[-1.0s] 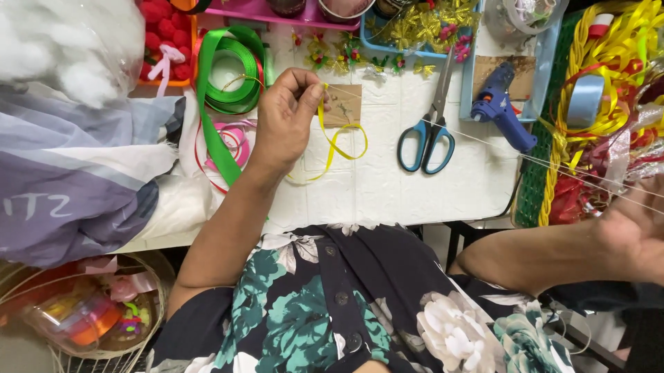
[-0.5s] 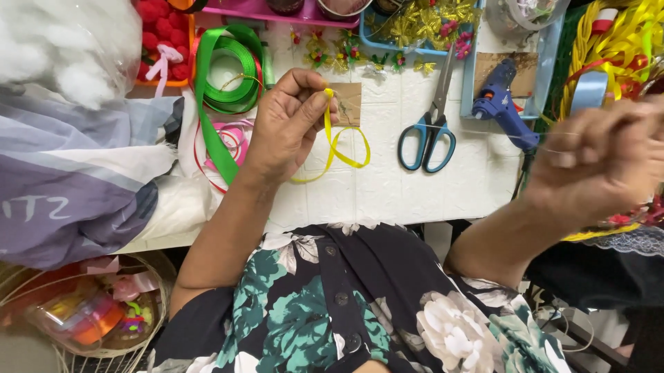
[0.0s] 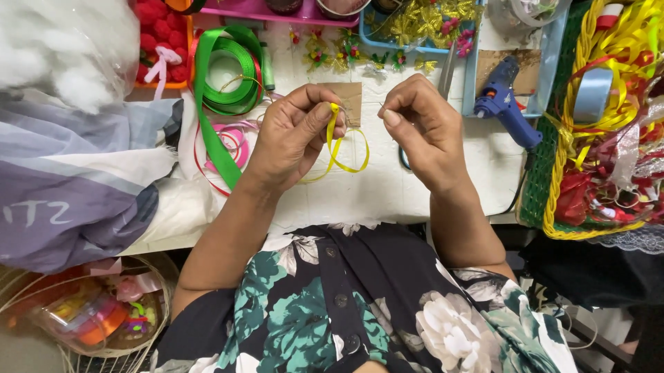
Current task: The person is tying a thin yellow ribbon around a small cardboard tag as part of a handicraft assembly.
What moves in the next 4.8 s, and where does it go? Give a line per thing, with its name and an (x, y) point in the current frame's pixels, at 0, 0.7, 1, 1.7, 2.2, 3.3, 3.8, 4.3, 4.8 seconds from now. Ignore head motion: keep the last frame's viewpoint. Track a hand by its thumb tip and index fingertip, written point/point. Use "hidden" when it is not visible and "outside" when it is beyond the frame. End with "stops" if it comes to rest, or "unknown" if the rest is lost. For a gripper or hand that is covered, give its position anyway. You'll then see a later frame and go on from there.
thin yellow ribbon: (333, 154) (336, 148) (336, 148) (343, 138) (345, 135) (346, 135) (351, 133) (359, 136) (345, 141)
needle with white thread: (379, 105) (349, 116) (348, 119) (351, 114) (355, 120) (355, 127) (358, 127) hidden hidden
left hand: (327, 107)/(337, 101) (329, 106)/(334, 99) (332, 107)/(338, 100) (341, 112)/(343, 102) (341, 118)/(338, 107) (347, 131)/(338, 120) (352, 133)/(345, 128) (358, 137)/(355, 142) (342, 110)/(339, 107)
right hand: (388, 111)/(382, 113) (359, 117)/(355, 122) (358, 117)/(353, 123) (364, 113)/(352, 115) (366, 122)/(357, 124) (366, 128)/(358, 131) (367, 124)/(364, 132) (371, 131)/(366, 143) (357, 106)/(353, 113)

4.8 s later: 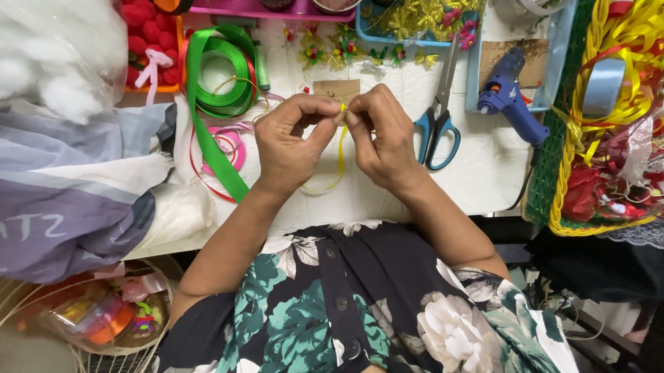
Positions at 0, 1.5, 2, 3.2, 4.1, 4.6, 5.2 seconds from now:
left hand: (338, 113)/(334, 110) (330, 101)/(330, 105) (330, 104)/(328, 107) (331, 103)/(331, 106) (337, 105)/(338, 107) stops
right hand: (353, 109)/(349, 116) (350, 98)/(345, 100) (349, 100)/(346, 104) (350, 100)/(344, 101) (353, 110)/(350, 115) stops

